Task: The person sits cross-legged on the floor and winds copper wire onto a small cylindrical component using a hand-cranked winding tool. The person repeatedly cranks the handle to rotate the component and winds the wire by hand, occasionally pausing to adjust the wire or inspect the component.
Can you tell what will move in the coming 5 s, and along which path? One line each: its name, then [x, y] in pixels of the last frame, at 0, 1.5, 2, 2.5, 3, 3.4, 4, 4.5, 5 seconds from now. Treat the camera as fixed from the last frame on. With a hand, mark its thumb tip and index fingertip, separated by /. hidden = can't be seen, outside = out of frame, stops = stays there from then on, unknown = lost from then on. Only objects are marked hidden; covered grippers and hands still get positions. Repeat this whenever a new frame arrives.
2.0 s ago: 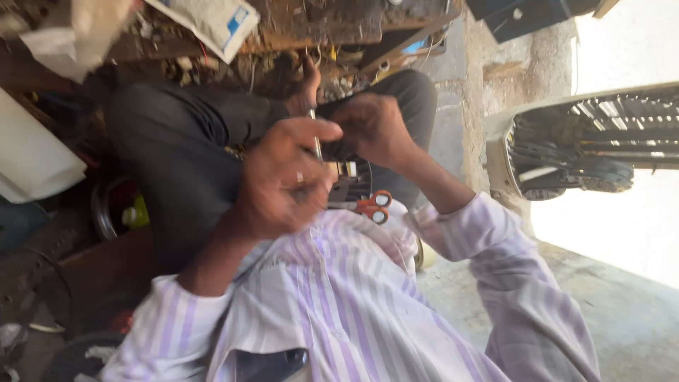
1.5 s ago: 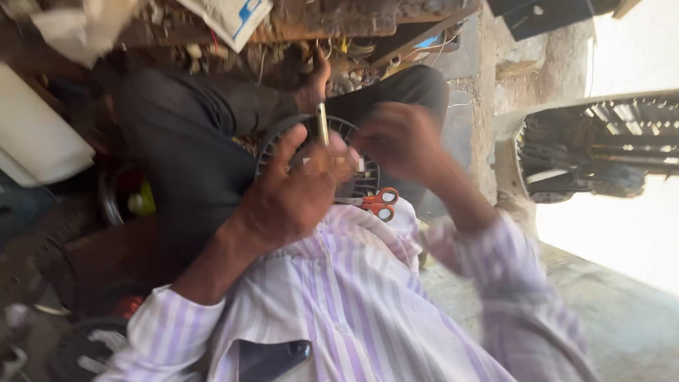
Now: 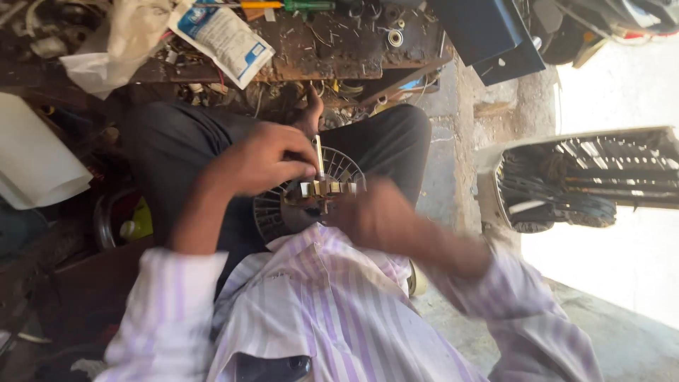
slotted metal stator with steel shaft: [323, 189] [334, 189] [329, 184] [330, 185] [325, 187] [321, 200] [318, 203] [326, 208] [323, 200]
thin copper wire: hidden [335, 140] [346, 163] hidden hidden hidden [337, 202] hidden hidden
left hand: [332, 167]/[332, 155] [345, 174]/[338, 163] [330, 197]/[325, 190] [331, 201]/[332, 190] [325, 177]/[331, 169] [335, 169]/[325, 153] [311, 234]/[320, 219] [320, 188]/[323, 182] [314, 226]/[323, 214]
right hand: [335, 204]/[340, 201] [349, 144]/[352, 139] [357, 157]/[357, 150] [364, 197]/[362, 189] [342, 211]/[351, 208] [337, 167]/[341, 164] [347, 213]/[344, 209] [335, 239]/[341, 237] [350, 196]/[342, 193]

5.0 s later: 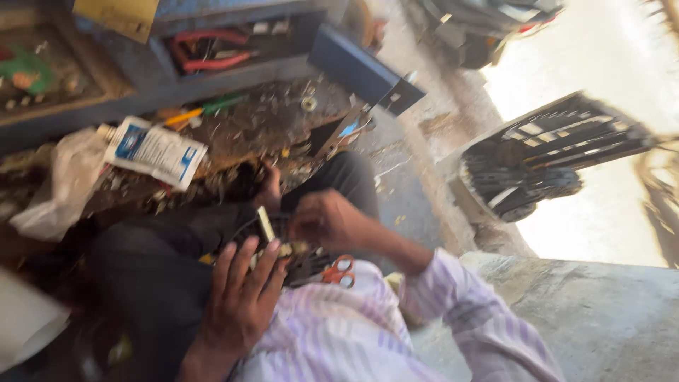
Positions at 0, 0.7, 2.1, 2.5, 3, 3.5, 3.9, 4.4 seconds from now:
slotted metal stator with steel shaft: [277, 249] [258, 236] [274, 245] [273, 252] [277, 240] [269, 238] [280, 241] [268, 248]
thin copper wire: hidden [272, 207] hidden hidden [275, 181] [279, 206] hidden hidden
left hand: [276, 277]/[280, 263] [265, 239]/[265, 233] [278, 254]/[278, 247] [265, 218]/[260, 210] [276, 220]/[266, 222] [268, 246]/[268, 239] [274, 246]/[273, 234] [269, 222]/[261, 215]
right hand: [303, 237]/[294, 237] [273, 200]/[271, 191] [328, 256]/[332, 255] [284, 223]/[284, 219] [293, 196]/[293, 192] [294, 199]/[294, 193] [321, 263]/[318, 257] [298, 261]/[288, 255]

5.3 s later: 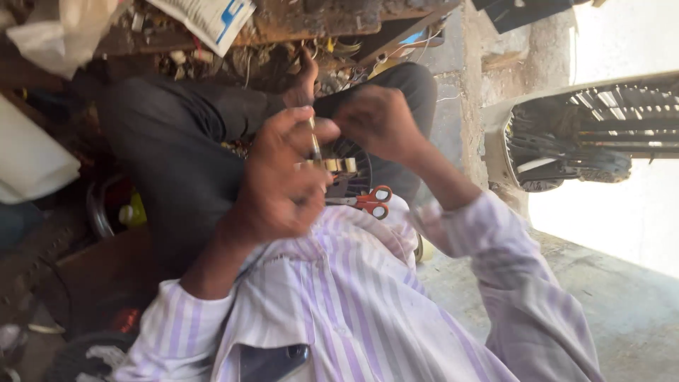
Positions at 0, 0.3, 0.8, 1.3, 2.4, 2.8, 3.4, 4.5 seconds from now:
slotted metal stator with steel shaft: [324, 166] [320, 176] [319, 179] [324, 170] [333, 170] [328, 162] [321, 163] [320, 176]
thin copper wire: [333, 125] [332, 120] [330, 113] [328, 105] [336, 102] [339, 101] [366, 138] hidden
left hand: [318, 171]/[321, 164] [329, 146]/[325, 135] [336, 134]/[326, 129] [334, 142]/[323, 136] [342, 172]/[340, 167] [329, 187]/[322, 181] [331, 191]/[335, 176] [336, 146]/[322, 138]
right hand: [349, 132]/[356, 125] [337, 201]/[341, 193] [337, 140]/[340, 138] [353, 113]/[359, 107] [395, 145]/[408, 136] [346, 89]/[360, 82] [370, 146]/[373, 142] [346, 112]/[348, 109]

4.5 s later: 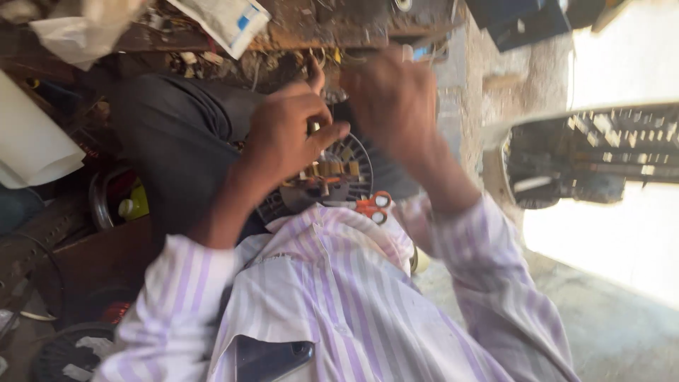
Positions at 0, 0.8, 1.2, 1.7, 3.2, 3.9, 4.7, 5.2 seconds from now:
slotted metal stator with steel shaft: [324, 169] [323, 169] [327, 163] [329, 171] [323, 174] [319, 169] [322, 154] [329, 163]
left hand: [341, 140]/[328, 132] [331, 142]/[319, 136] [347, 212]/[340, 207] [345, 141]/[332, 131] [333, 142]/[327, 133] [326, 146]/[325, 139] [338, 174]/[338, 157] [332, 164]/[337, 158]
right hand: [352, 109]/[354, 106] [351, 164]/[348, 160] [385, 123]/[401, 112] [342, 140]/[344, 138] [339, 153]/[343, 148] [342, 187]/[338, 182] [370, 159]/[371, 155] [359, 196]/[358, 192]

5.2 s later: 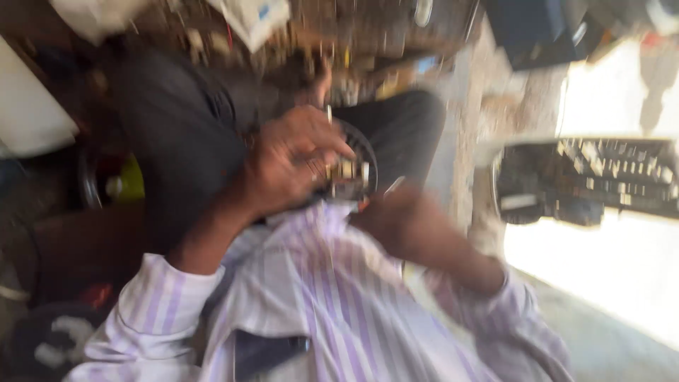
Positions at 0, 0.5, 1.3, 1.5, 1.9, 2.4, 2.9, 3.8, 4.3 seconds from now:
slotted metal stator with steel shaft: [335, 170] [321, 173] [338, 161] [335, 171] [331, 188] [305, 181] [322, 171] [328, 171] [330, 175]
thin copper wire: hidden hidden hidden [385, 146] [366, 142] [348, 138] [369, 123] [345, 108] hidden
left hand: [338, 171]/[344, 165] [340, 146]/[336, 137] [337, 152]/[330, 137] [349, 191]/[351, 167] [331, 230]/[337, 224] [300, 222]/[301, 214] [327, 221]/[327, 215] [325, 220]/[323, 214] [339, 200]/[343, 192]
right hand: [361, 203]/[361, 200] [346, 168]/[345, 162] [372, 177]/[372, 168] [396, 144]/[415, 134] [402, 177]/[413, 166] [354, 135]/[354, 124] [374, 117]/[380, 113] [345, 104]/[351, 93] [376, 140]/[390, 118]

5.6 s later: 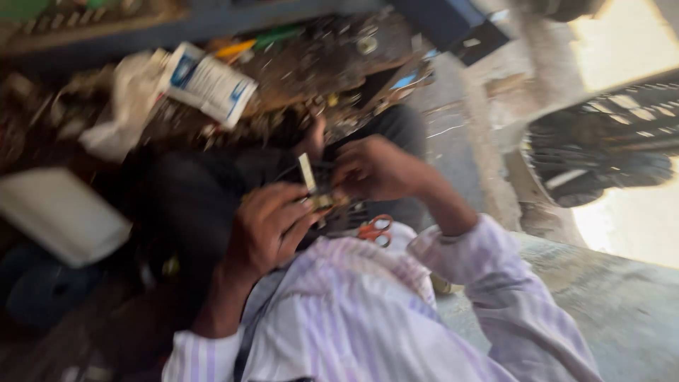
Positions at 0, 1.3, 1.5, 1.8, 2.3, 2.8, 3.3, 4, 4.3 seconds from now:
slotted metal stator with steel shaft: [315, 201] [305, 199] [298, 207] [304, 196] [306, 201] [298, 203] [300, 199] [296, 239] [299, 225]
thin copper wire: hidden [312, 142] [320, 143] [333, 145] [359, 148] [305, 116] [345, 148] [375, 164] [387, 172]
left hand: [308, 213]/[302, 202] [309, 185]/[301, 179] [309, 179]/[304, 169] [317, 215]/[320, 204] [324, 191]/[315, 189] [311, 185]/[296, 178] [321, 224]/[320, 211] [295, 251]/[272, 212] [284, 233]/[268, 200]
right hand: [342, 196]/[337, 188] [319, 126]/[323, 121] [325, 213]/[323, 201] [339, 163]/[338, 156] [356, 148]/[356, 142] [309, 112]/[308, 112] [349, 144]/[355, 134] [335, 197]/[341, 176] [332, 242]/[330, 222]

